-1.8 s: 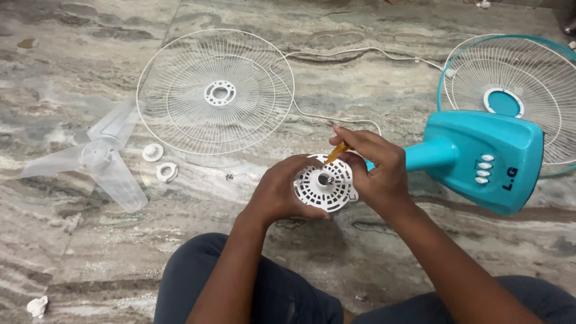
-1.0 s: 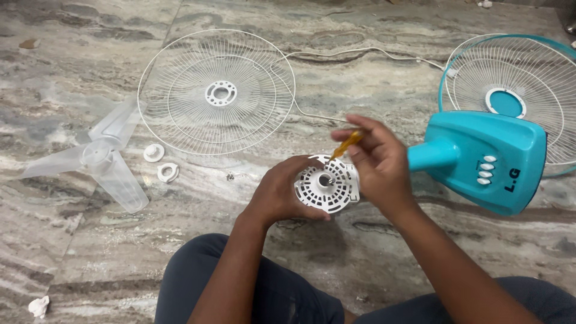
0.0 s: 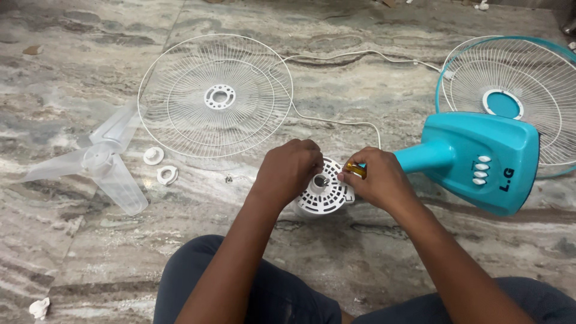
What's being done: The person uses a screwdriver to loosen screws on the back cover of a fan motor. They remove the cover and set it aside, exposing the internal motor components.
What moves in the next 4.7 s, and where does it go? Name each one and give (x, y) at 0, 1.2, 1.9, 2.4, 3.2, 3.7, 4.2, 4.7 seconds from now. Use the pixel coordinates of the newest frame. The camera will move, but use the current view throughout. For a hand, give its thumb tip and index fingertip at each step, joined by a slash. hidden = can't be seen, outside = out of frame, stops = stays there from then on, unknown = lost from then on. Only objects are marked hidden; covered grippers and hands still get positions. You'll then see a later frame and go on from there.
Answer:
yellow-handled screwdriver: (355, 169) (356, 169) (357, 167) (357, 167) (358, 166) (381, 173) (369, 177) (366, 171)
left hand: (317, 168)/(314, 168) (230, 159)/(224, 155) (223, 175)/(222, 172) (225, 177)/(224, 173) (222, 173)/(222, 170) (310, 197)/(293, 141) (329, 222)/(316, 140) (328, 220)/(313, 142)
right hand: (340, 178)/(350, 169) (342, 177)/(351, 170) (342, 174)/(352, 168) (343, 175)/(352, 169) (346, 173)/(350, 168) (375, 189)/(349, 158) (347, 208)/(343, 159) (344, 208)/(348, 160)

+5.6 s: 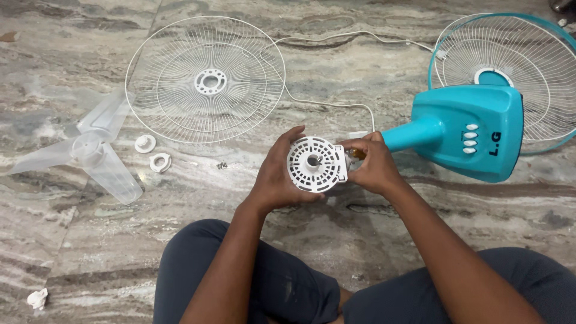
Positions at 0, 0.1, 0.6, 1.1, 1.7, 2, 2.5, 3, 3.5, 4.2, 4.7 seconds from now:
left hand: (321, 198)/(301, 126) (322, 197)/(297, 126) (323, 194)/(295, 124) (319, 201)/(295, 121) (316, 196)/(294, 124) (316, 192)/(289, 125) (301, 172)/(293, 163) (300, 170)/(294, 161) (297, 158)/(295, 165) (295, 153)/(294, 160) (310, 205)/(298, 147)
right hand: (336, 176)/(338, 145) (335, 178)/(339, 144) (336, 178)/(341, 148) (336, 179)/(340, 152) (334, 182)/(341, 153) (335, 186)/(340, 147) (333, 190)/(339, 150) (333, 190)/(338, 149) (334, 190)/(336, 153) (335, 197)/(333, 150) (333, 179)/(336, 150)

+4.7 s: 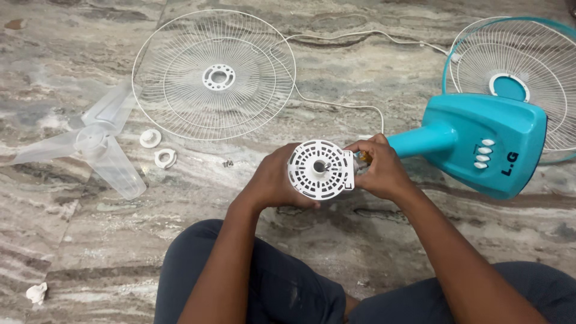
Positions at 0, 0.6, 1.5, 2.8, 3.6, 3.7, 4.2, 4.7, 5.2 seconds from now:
yellow-handled screwdriver: (364, 157) (358, 151) (347, 142) (340, 133) (338, 134) (337, 134) (338, 131) (333, 147) (331, 148)
left hand: (317, 208)/(307, 148) (318, 206)/(310, 144) (319, 202)/(310, 149) (305, 159)/(315, 150) (306, 166)/(313, 151) (302, 157)/(306, 147) (301, 153)/(305, 172) stops
right hand: (341, 182)/(344, 152) (349, 150)/(341, 152) (320, 161)/(334, 158) (337, 124)/(347, 119) (332, 128)/(345, 124) (332, 129)/(345, 124) (333, 127)/(344, 122) (323, 144)/(333, 137) (321, 147)/(331, 142)

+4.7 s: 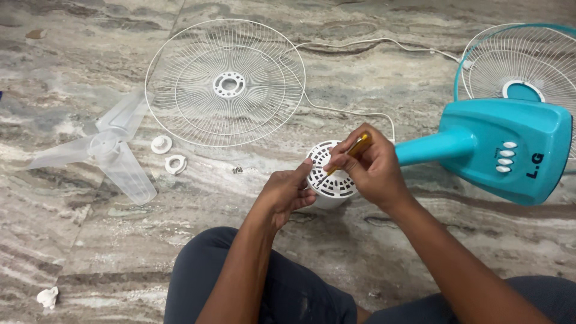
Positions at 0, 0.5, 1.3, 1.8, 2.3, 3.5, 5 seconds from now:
yellow-handled screwdriver: (345, 158) (342, 159) (401, 120) (365, 139) (355, 136) (352, 140) (338, 150)
teal fan body with white motor: (450, 145) (450, 144) (450, 145) (451, 148) (453, 148) (454, 145) (457, 168)
left hand: (309, 161)/(314, 181) (309, 159)/(315, 178) (303, 160)/(310, 179) (307, 163)/(309, 181) (314, 166)/(306, 167) (318, 160)/(319, 168) (322, 239)/(338, 174)
right hand: (334, 155)/(344, 149) (332, 159)/(342, 153) (385, 115)/(392, 112) (348, 139)/(345, 126) (351, 133)/(356, 128) (344, 137)/(350, 136) (332, 208)/(336, 160)

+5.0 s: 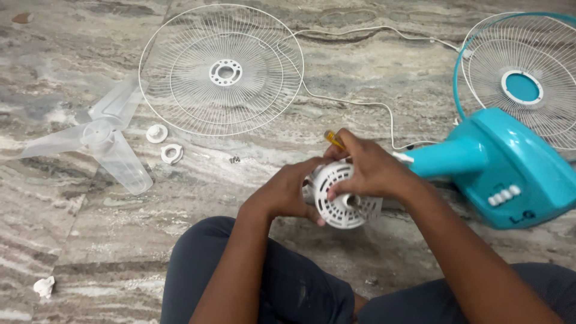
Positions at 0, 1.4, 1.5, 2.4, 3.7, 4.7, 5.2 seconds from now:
yellow-handled screwdriver: (336, 141) (322, 116) (310, 117) (293, 134) (372, 157) (385, 156) (382, 159)
teal fan body with white motor: (455, 157) (454, 146) (452, 145) (456, 142) (457, 138) (457, 133) (456, 132)
left hand: (320, 230)/(335, 165) (335, 204)/(330, 152) (334, 204)/(329, 157) (335, 197)/(330, 159) (341, 202)/(326, 138) (344, 190)/(326, 135) (349, 200)/(324, 137)
right hand: (330, 199)/(334, 151) (315, 126)/(328, 126) (301, 127)/(319, 129) (285, 143)/(306, 145) (363, 201)/(359, 131) (358, 182)/(359, 147) (357, 182)/(355, 157)

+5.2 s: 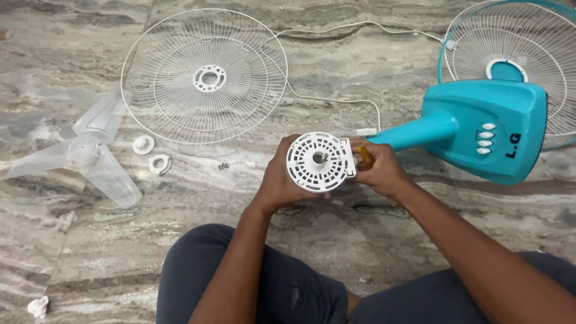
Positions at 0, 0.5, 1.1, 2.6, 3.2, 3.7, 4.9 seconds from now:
yellow-handled screwdriver: (364, 156) (364, 156) (363, 157) (356, 159) (356, 159) (352, 156) (364, 152)
teal fan body with white motor: (433, 126) (433, 127) (430, 129) (425, 130) (419, 122) (418, 122) (435, 141)
left hand: (332, 197)/(306, 136) (329, 195)/(308, 136) (278, 127)/(288, 150) (304, 158)/(285, 148) (305, 161)/(284, 151) (301, 203)/(296, 136) (322, 194)/(317, 140)
right hand: (341, 179)/(339, 155) (340, 176)/(337, 151) (337, 178)/(337, 157) (329, 181)/(329, 152) (329, 180)/(328, 149) (325, 181)/(328, 142) (345, 182)/(342, 142)

